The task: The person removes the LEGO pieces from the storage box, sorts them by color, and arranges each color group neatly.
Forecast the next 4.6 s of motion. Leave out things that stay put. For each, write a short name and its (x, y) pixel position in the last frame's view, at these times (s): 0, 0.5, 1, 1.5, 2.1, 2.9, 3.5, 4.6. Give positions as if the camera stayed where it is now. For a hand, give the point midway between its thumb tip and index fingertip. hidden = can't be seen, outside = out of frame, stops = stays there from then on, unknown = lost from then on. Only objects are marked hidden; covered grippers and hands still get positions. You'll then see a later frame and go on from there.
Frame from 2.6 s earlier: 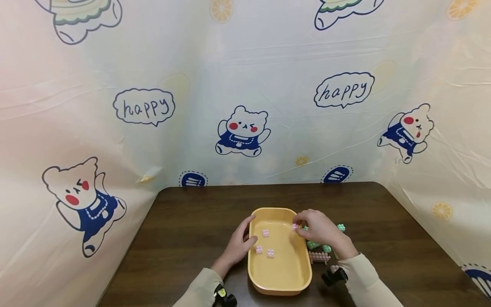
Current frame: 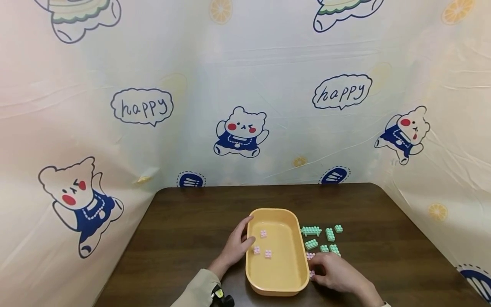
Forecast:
small pink square LEGO brick: (263, 234) (263, 234) (263, 234) (263, 234) (263, 234) (263, 232) (263, 233) (266, 219)
right hand: (303, 276) (306, 269) (286, 232) (260, 216) (255, 226) (256, 233) (257, 234) (259, 222)

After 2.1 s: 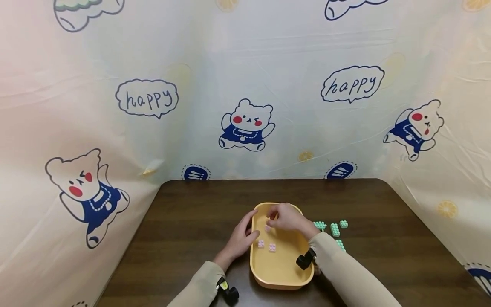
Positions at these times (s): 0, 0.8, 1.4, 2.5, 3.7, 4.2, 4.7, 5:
small pink square LEGO brick: (268, 228) (268, 227) (268, 228) (271, 214) (319, 240) (326, 253) (328, 265) (327, 270)
right hand: (260, 221) (261, 227) (261, 229) (264, 217) (312, 242) (319, 253) (320, 267) (319, 271)

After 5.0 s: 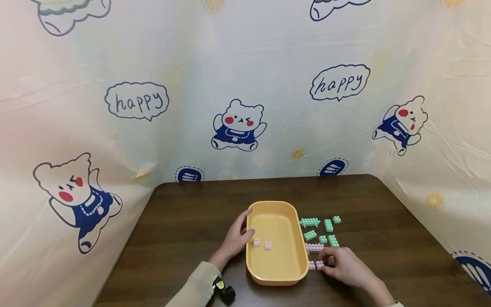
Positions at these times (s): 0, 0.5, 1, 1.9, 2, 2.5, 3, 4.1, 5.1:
right hand: (313, 266) (312, 267) (312, 268) (300, 236) (295, 229) (268, 221) (251, 220) (246, 236) (247, 245)

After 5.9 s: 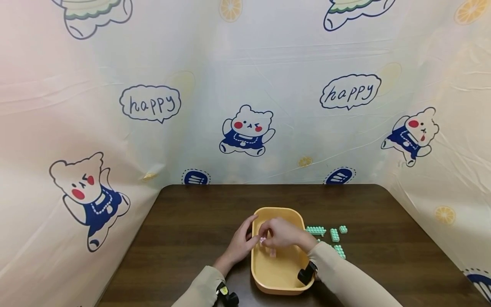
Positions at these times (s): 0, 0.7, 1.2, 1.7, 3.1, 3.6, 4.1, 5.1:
small pink square LEGO brick: (263, 240) (273, 229) (301, 232) (323, 253) (338, 283) (339, 286) stops
right hand: (255, 242) (264, 230) (292, 234) (315, 254) (330, 285) (330, 287) (314, 255) (274, 250)

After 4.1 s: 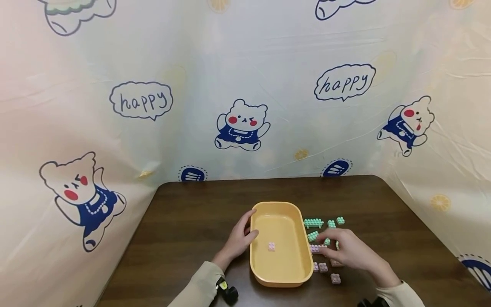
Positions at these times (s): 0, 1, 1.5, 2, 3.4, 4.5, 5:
small pink square LEGO brick: (272, 246) (272, 246) (272, 246) (271, 246) (274, 238) (325, 241) (344, 252)
right hand: (311, 247) (271, 244) (261, 244) (262, 246) (267, 241) (317, 245) (337, 254)

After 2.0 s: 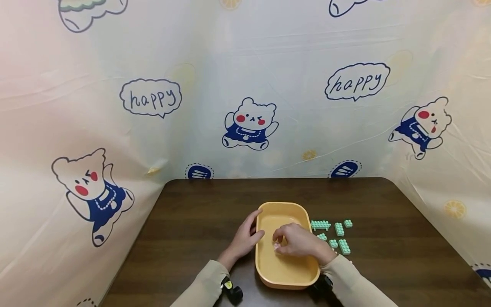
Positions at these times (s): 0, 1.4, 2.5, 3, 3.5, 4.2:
small pink square LEGO brick: (277, 246) (281, 239) (333, 244) (353, 256) (359, 271) (356, 277)
right hand: (268, 247) (273, 242) (325, 247) (345, 258) (350, 272) (347, 281)

